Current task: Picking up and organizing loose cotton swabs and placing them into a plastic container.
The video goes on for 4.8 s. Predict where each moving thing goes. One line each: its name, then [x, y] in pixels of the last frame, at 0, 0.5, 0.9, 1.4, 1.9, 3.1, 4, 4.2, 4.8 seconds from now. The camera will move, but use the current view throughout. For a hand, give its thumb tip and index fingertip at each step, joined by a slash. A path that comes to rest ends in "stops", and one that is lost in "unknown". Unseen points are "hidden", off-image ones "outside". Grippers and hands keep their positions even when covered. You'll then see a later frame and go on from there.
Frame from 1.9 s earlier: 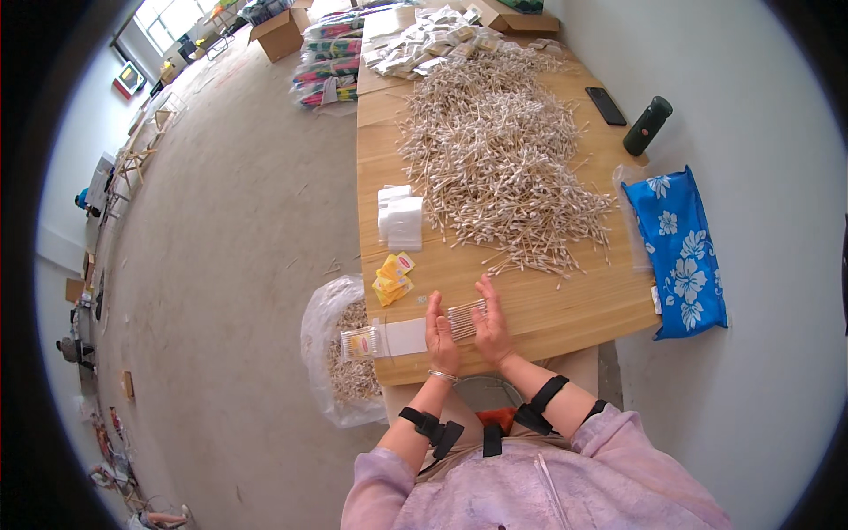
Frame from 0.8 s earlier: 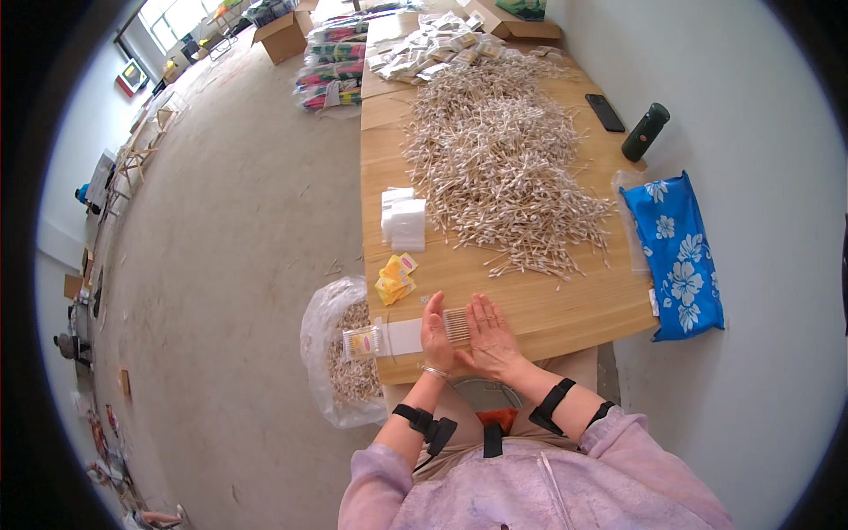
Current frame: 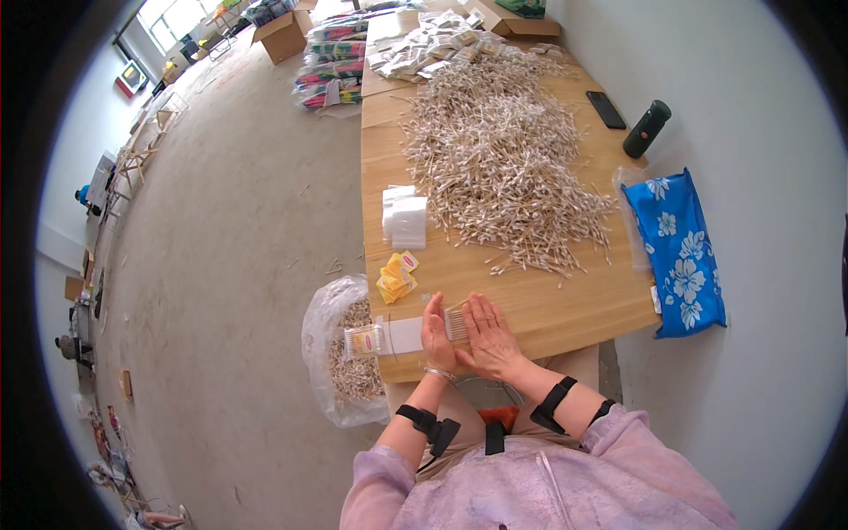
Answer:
left hand: [428, 316]/[433, 296] [430, 314]/[435, 295] [438, 313]/[439, 294] [454, 318]/[448, 298] [464, 322]/[456, 300] [479, 363]/[460, 329] [476, 352]/[456, 321] [476, 350]/[457, 321] [463, 345]/[455, 315]

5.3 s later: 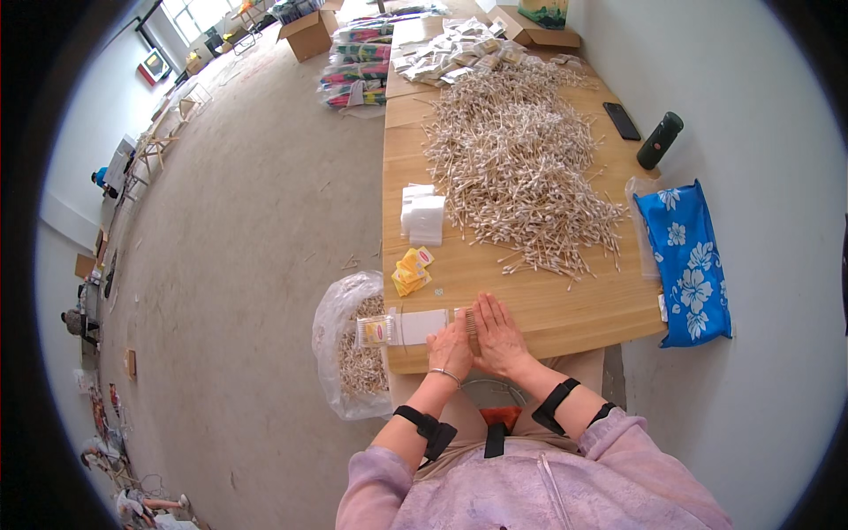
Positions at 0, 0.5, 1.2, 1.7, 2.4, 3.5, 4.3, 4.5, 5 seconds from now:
bunch of cotton swabs: [468, 322] [463, 325] [425, 324] [422, 329] [416, 329] [406, 331] [409, 328] [404, 329] hidden
small clear bag with yellow label: [376, 331] [376, 331] [376, 331] [376, 331] [376, 331] [389, 334] stops
left hand: [464, 339]/[462, 306] [460, 321]/[451, 299] [419, 320]/[414, 301] [415, 319]/[412, 300] [411, 321]/[410, 304] [370, 317]/[379, 325] [371, 315]/[379, 319] [369, 314]/[384, 314] [378, 315]/[393, 317]

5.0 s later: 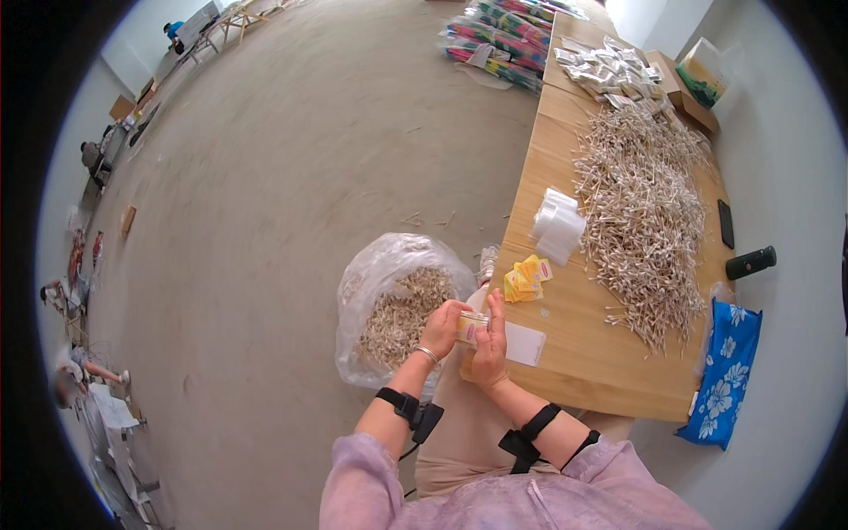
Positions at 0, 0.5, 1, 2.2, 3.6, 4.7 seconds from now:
small clear bag with yellow label: [472, 327] [471, 326] [465, 324] [465, 327] [453, 322] [461, 322]
left hand: [457, 302]/[467, 310] [451, 299]/[461, 300] [437, 320]/[444, 332] [455, 303]/[455, 305] [461, 323]/[459, 319] [455, 303]/[457, 307]
right hand: [478, 327]/[492, 295] [475, 321]/[483, 292] [477, 318]/[482, 290] [479, 320]/[482, 297] [466, 316]/[463, 299] [467, 318]/[471, 295]

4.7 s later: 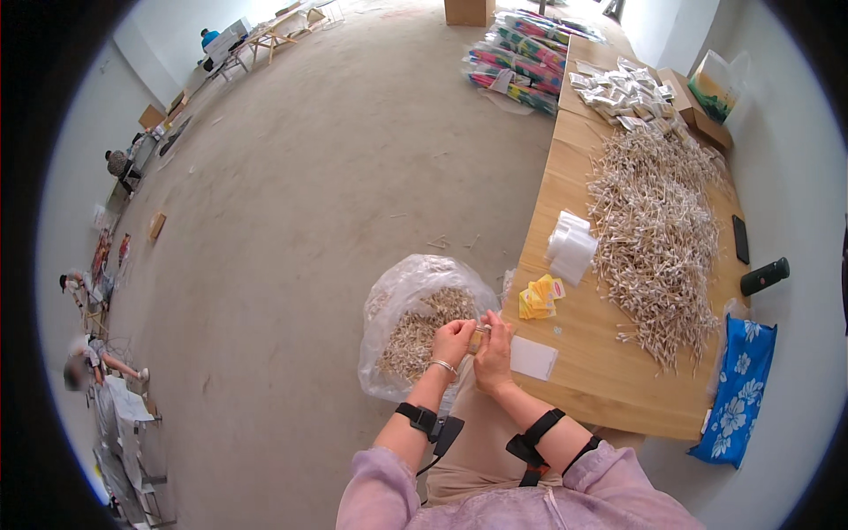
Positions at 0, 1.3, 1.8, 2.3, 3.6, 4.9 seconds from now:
small clear bag with yellow label: [478, 338] [517, 355] [564, 401] [542, 376] [555, 385] [563, 371]
left hand: [473, 320]/[476, 324] [513, 341]/[520, 343] [570, 426]/[579, 418] [554, 391]/[560, 378] [557, 396]/[557, 385] [563, 369]/[562, 357]
right hand: [484, 334]/[488, 312] [539, 337]/[539, 341] [565, 404]/[565, 386] [563, 387]/[563, 372] [572, 402]/[588, 386] [571, 374]/[573, 365]

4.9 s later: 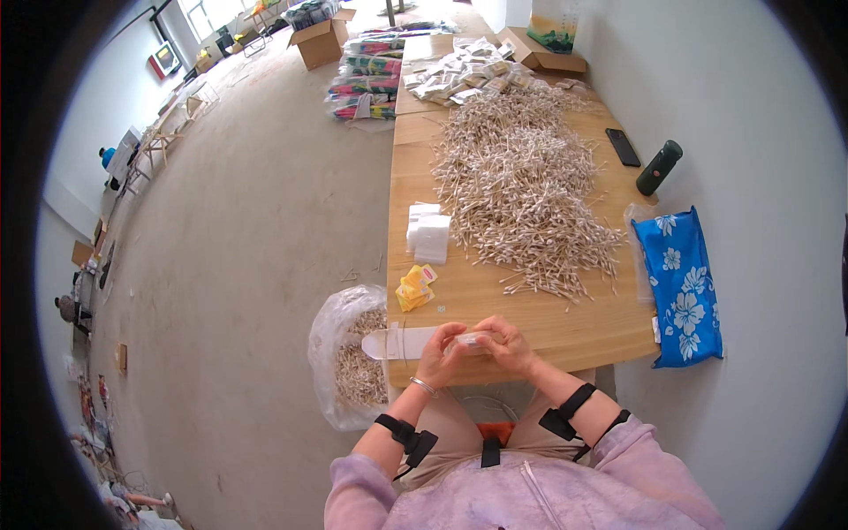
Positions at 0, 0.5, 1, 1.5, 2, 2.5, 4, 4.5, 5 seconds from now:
left hand: [466, 340]/[464, 330] [468, 346]/[466, 335] [473, 346]/[469, 330] [470, 343]/[466, 332] [466, 341]/[465, 335] [467, 335]/[465, 336] [455, 337]/[452, 328] stops

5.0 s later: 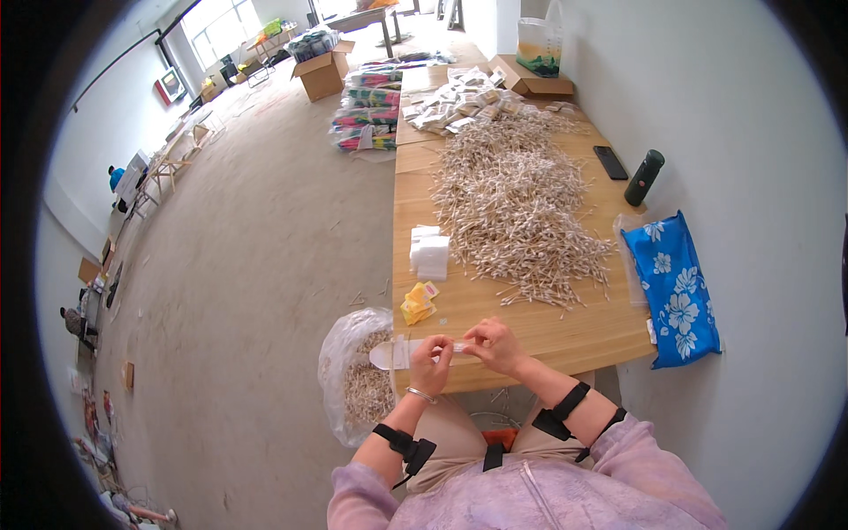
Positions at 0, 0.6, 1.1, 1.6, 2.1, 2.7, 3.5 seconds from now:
left hand: [452, 345]/[450, 342] [457, 344]/[456, 342] [466, 345]/[466, 342] [469, 349]/[468, 349] [467, 350]/[468, 347] [471, 358]/[466, 349] [467, 352]/[465, 346]

